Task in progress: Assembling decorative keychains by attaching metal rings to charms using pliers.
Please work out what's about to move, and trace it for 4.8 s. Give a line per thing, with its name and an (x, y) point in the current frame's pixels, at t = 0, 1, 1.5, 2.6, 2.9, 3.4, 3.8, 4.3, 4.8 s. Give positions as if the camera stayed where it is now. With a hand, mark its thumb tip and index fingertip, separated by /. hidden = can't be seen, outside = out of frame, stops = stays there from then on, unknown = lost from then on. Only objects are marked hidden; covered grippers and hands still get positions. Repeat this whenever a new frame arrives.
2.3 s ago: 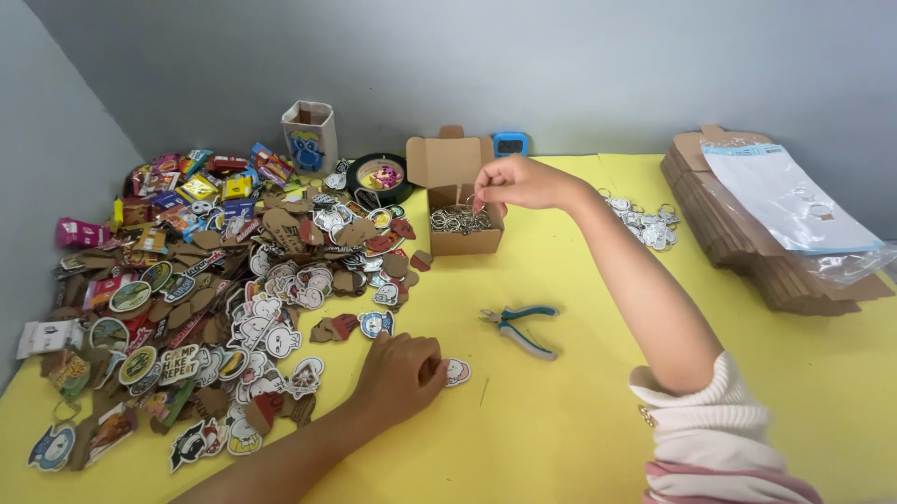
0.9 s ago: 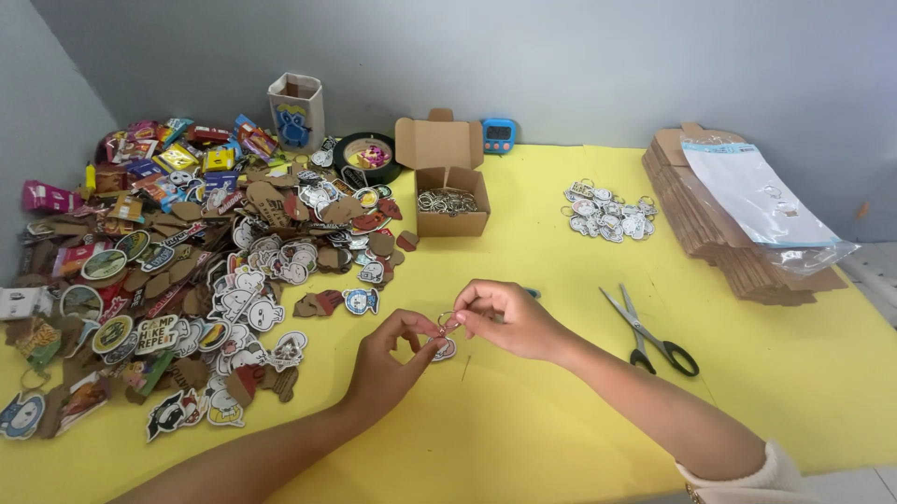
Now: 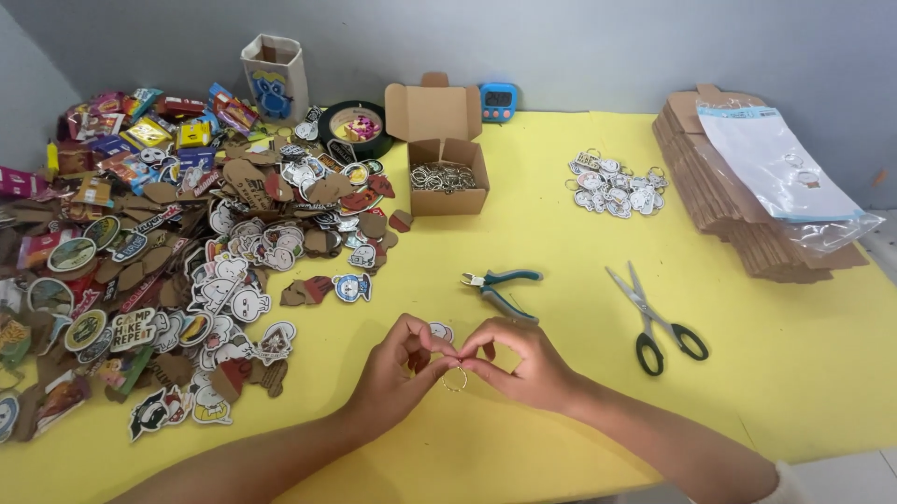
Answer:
metal key ring with short chain: (455, 375) (462, 362) (446, 346) (451, 351) (453, 358) (443, 358) (446, 365) (450, 372) (437, 356)
teal and grey pliers: (500, 288) (500, 288) (499, 287) (492, 341) (492, 344) (488, 350) (489, 358) (490, 362) (482, 357)
left hand: (456, 361)/(427, 353) (454, 360)/(428, 355) (442, 347)/(409, 350) (440, 343)/(403, 351) (443, 346)/(448, 341) (440, 351)/(440, 369) (441, 362)/(440, 379) (445, 369)/(441, 388) (427, 355)/(434, 367)
right hand: (461, 362)/(462, 357) (468, 351)/(473, 335) (496, 306)/(498, 272) (486, 358)/(487, 322) (485, 358)/(490, 326) (480, 364)/(484, 330) (481, 367)/(485, 337) (492, 361)/(493, 338) (476, 370)/(482, 335)

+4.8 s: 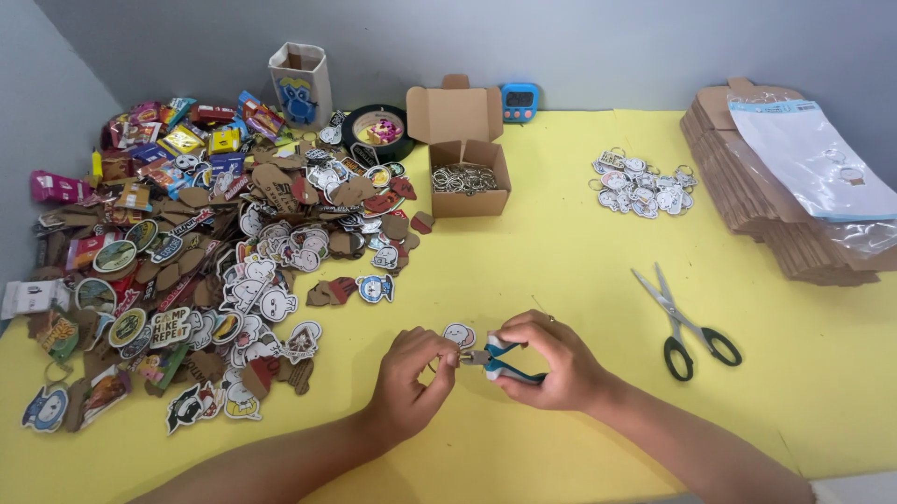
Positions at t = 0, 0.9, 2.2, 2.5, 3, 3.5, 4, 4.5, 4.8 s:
metal key ring with short chain: (457, 358) (456, 361) (461, 369) (462, 375) (466, 374) (464, 371) (467, 365) (481, 378) (484, 379)
teal and grey pliers: (502, 360) (501, 361) (506, 369) (507, 371) (509, 368) (532, 289) (558, 274) (566, 272) (566, 272)
left hand: (447, 357)/(453, 369) (450, 359)/(456, 368) (455, 367)/(452, 385) (458, 367)/(452, 390) (462, 368)/(455, 392) (455, 365)/(461, 384) (460, 359)/(478, 373) (481, 380)/(484, 402) (483, 382)/(486, 402)
right hand: (496, 373)/(502, 337) (493, 376)/(502, 342) (496, 378)/(503, 346) (499, 380)/(504, 345) (506, 377)/(513, 343) (530, 308)/(534, 272) (542, 295)/(548, 267) (490, 382)/(483, 369) (489, 383)/(487, 376)

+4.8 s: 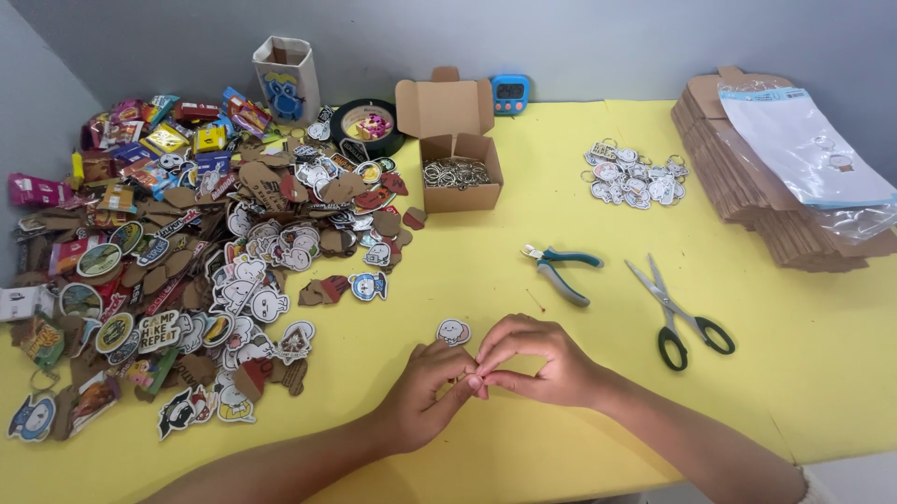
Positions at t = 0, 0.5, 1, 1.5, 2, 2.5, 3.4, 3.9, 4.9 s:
metal key ring with short chain: (478, 377) (510, 336) (498, 332) (486, 333) (486, 341) (487, 338) (488, 341) (483, 342) (478, 350)
white and pink cartoon charm: (453, 332) (453, 332) (453, 331) (464, 336) (468, 341) (470, 339) (474, 345) (474, 348) (465, 354)
left hand: (477, 379)/(481, 399) (447, 333)/(451, 315) (453, 345)/(452, 318) (462, 343)/(470, 329) (468, 351)/(471, 335) (468, 353)/(473, 336) (473, 362)/(473, 348) (473, 365)/(474, 348) (470, 362)/(468, 355)
right hand: (483, 380)/(481, 373) (513, 329)/(513, 328) (493, 331)/(493, 322) (490, 332)/(488, 331) (484, 340)/(483, 338) (485, 334)/(485, 338) (488, 333)/(492, 343) (487, 336)/(485, 339) (482, 351)/(484, 359)

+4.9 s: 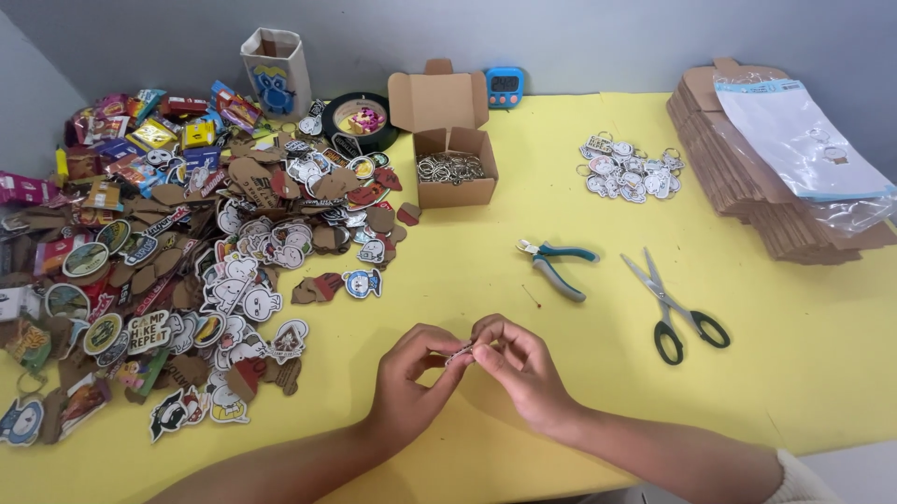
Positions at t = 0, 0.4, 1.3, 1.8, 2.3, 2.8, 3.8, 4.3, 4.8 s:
right hand: (478, 348)/(480, 355) (478, 349)/(482, 362) (478, 347)/(477, 351) (481, 343)/(483, 348) (479, 342)/(485, 347) (477, 344)/(478, 347) (469, 353)/(469, 338) (480, 346)/(471, 341) (483, 346)/(482, 346)

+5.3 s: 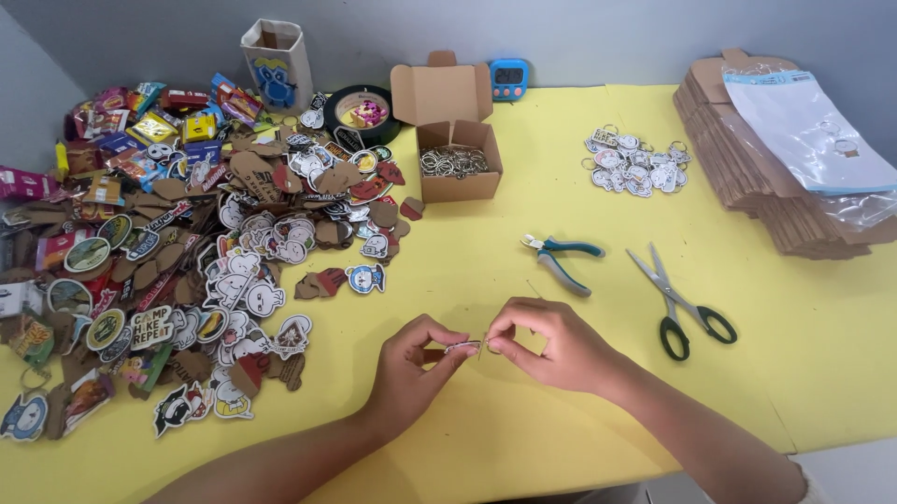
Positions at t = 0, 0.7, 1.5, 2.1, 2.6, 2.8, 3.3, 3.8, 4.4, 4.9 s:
metal key ring with short chain: (493, 346) (494, 355) (485, 351) (484, 351) (478, 343) (477, 343) (475, 348) (474, 349) (476, 352) (477, 361)
left hand: (471, 351)/(464, 348) (477, 364)/(465, 355) (473, 359)/(460, 352) (471, 357)/(467, 348) (468, 355)/(472, 348) (465, 360)/(472, 356) (460, 367)/(469, 363) (464, 367)/(467, 365) (467, 359)/(465, 351) (473, 368)/(466, 362)
right hand: (491, 341)/(495, 347) (488, 345)/(495, 355) (484, 336)/(488, 350) (484, 337)/(490, 351) (486, 345)/(489, 356) (487, 352)/(488, 361) (482, 357)/(486, 366) (480, 359)/(486, 366) (483, 349)/(480, 339) (481, 358)/(480, 349)

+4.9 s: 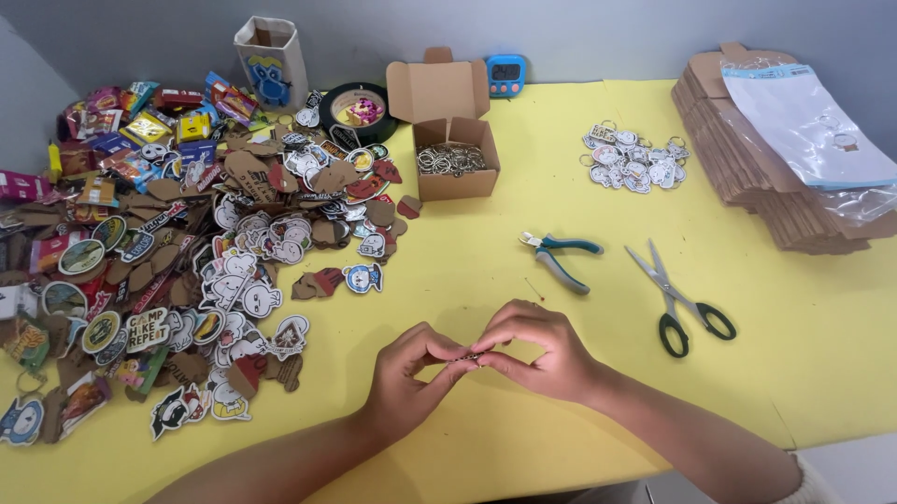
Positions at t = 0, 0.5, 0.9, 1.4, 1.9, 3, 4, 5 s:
metal key ring with short chain: (474, 360) (482, 372) (484, 375) (484, 377) (483, 365) (481, 374) (480, 371) (473, 361)
right hand: (478, 357)/(476, 348) (486, 365)/(485, 359) (487, 366)/(492, 363) (485, 364)/(495, 360) (489, 355)/(489, 347) (485, 360)/(492, 357) (483, 356)/(490, 356) (477, 352)/(476, 349)

